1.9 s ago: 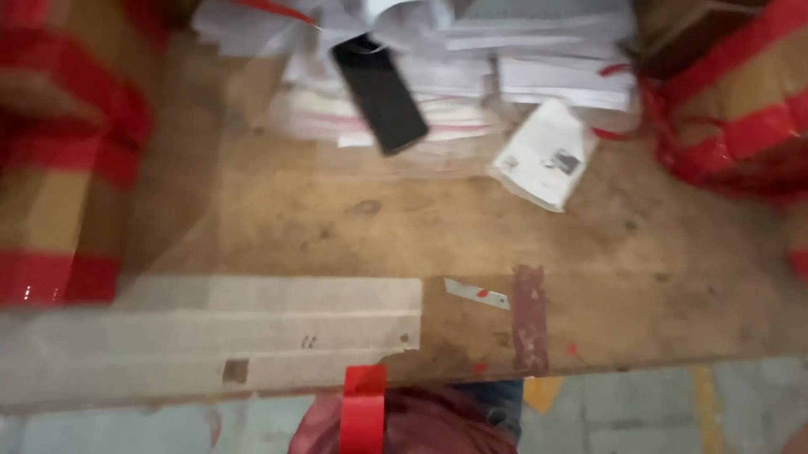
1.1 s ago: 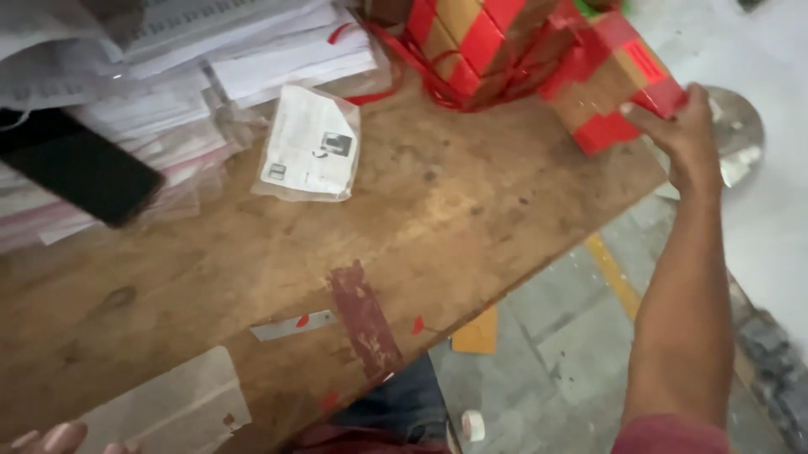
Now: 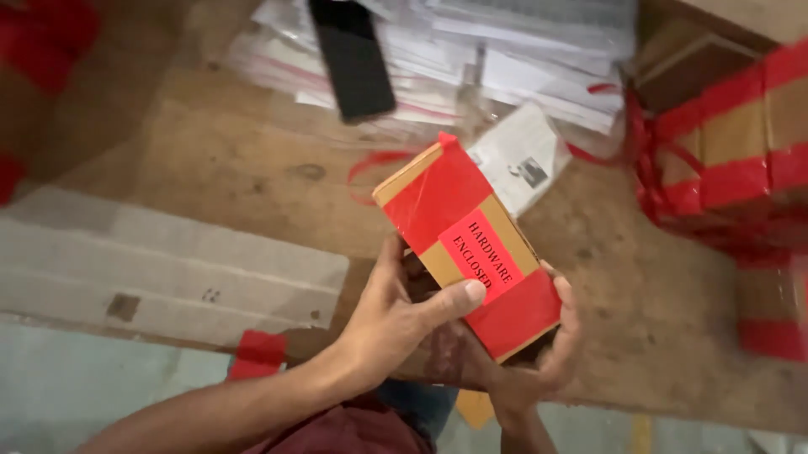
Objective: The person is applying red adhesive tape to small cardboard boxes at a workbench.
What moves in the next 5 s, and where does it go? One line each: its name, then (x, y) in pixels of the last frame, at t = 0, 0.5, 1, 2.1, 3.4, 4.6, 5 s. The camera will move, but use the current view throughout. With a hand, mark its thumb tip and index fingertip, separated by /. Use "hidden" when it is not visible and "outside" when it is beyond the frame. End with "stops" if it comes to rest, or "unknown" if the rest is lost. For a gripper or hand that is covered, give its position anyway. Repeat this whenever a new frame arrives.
small cardboard box with red tape and ribbon: (467, 250) (408, 271) (401, 274) (329, 245) (296, 234) (321, 233) (304, 248)
metal cutter blade: hidden hidden hidden (421, 310) (248, 289) (401, 288) (478, 285)
left hand: (470, 284)/(439, 218) (352, 307)/(291, 187) (312, 228)/(337, 220) (280, 289)/(332, 237) (222, 286)/(215, 273) (226, 279)/(229, 269) (253, 293)/(234, 262)
right hand: (457, 322)/(561, 282) (538, 281)/(474, 281) (530, 275)/(457, 313) (442, 318)/(437, 293) (309, 292)/(273, 269) (438, 313)/(390, 285) (517, 290)/(497, 263)

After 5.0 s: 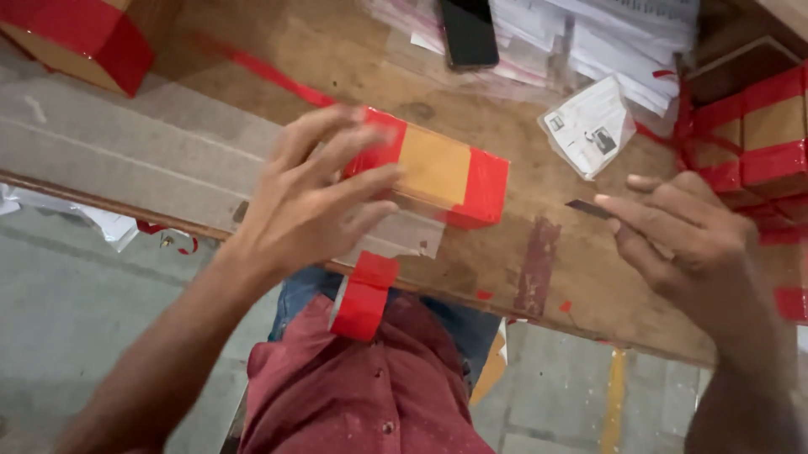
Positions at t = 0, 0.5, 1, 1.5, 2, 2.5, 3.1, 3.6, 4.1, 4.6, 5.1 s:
small cardboard box with red tape and ribbon: (429, 168) (481, 152) (478, 145) (470, 151) (474, 151) (473, 157) (469, 166) (451, 194) (465, 202) (462, 207) (477, 206)
metal cutter blade: (596, 211) (628, 232) (574, 145) (533, 129) (542, 174) (555, 208) (576, 231) (589, 237) stops
left hand: (389, 198)/(395, 159) (491, 223)/(482, 149) (426, 165)/(497, 98) (423, 179)/(499, 99) (427, 180)/(498, 104) (424, 181)/(498, 114) (415, 176)/(506, 148) (388, 182)/(503, 192) (430, 184)/(504, 221) (472, 209)/(497, 251) (464, 250)/(485, 171)
right hand: (614, 225)/(606, 197) (608, 230)/(613, 205) (547, 144)/(548, 124) (518, 134)/(510, 106) (531, 185)/(525, 183) (538, 220)/(533, 214) (577, 236)/(574, 227) (436, 267)/(486, 206) (424, 270)/(486, 244) (400, 273)/(441, 267) (513, 236)/(572, 158)

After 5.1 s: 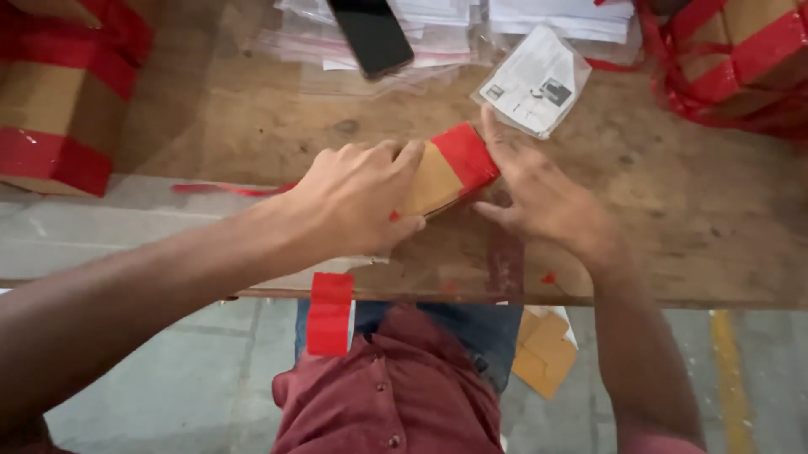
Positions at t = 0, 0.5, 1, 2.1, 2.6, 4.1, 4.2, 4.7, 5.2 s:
small cardboard box with red tape and ribbon: (417, 183) (411, 184) (397, 189) (398, 190) (394, 192) (393, 198) (393, 197) (381, 210) (386, 228)
left hand: (413, 230)/(411, 147) (395, 218)/(390, 180) (396, 230)/(469, 149) (400, 199)/(444, 155) (388, 224)/(412, 155) (434, 213)/(440, 152) (437, 211)/(453, 153) (431, 211)/(438, 184) (422, 172)/(428, 156)
right hand: (476, 199)/(492, 101) (461, 212)/(471, 142) (455, 216)/(461, 175) (449, 210)/(455, 180) (445, 214)/(449, 190) (454, 218)/(460, 196) (454, 218)/(458, 196) (452, 218)/(457, 200) (465, 219)/(457, 198)

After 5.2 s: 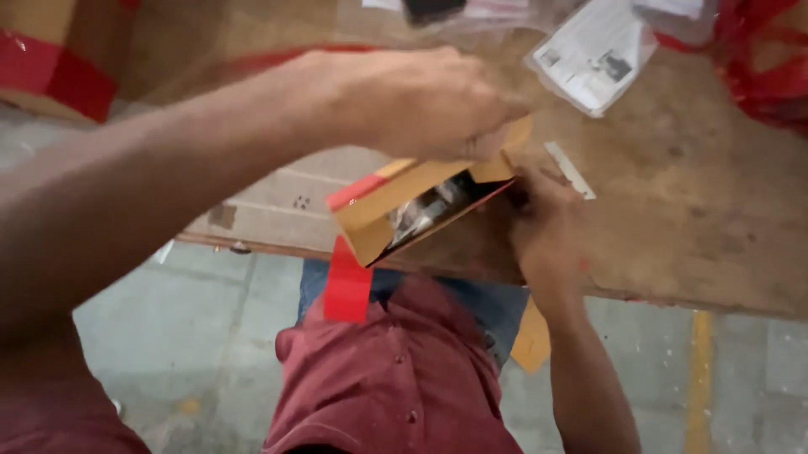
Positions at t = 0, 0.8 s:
left hand: (487, 135)/(494, 118) (495, 151)/(509, 134)
right hand: (510, 194)/(507, 170) (420, 245)/(419, 199)

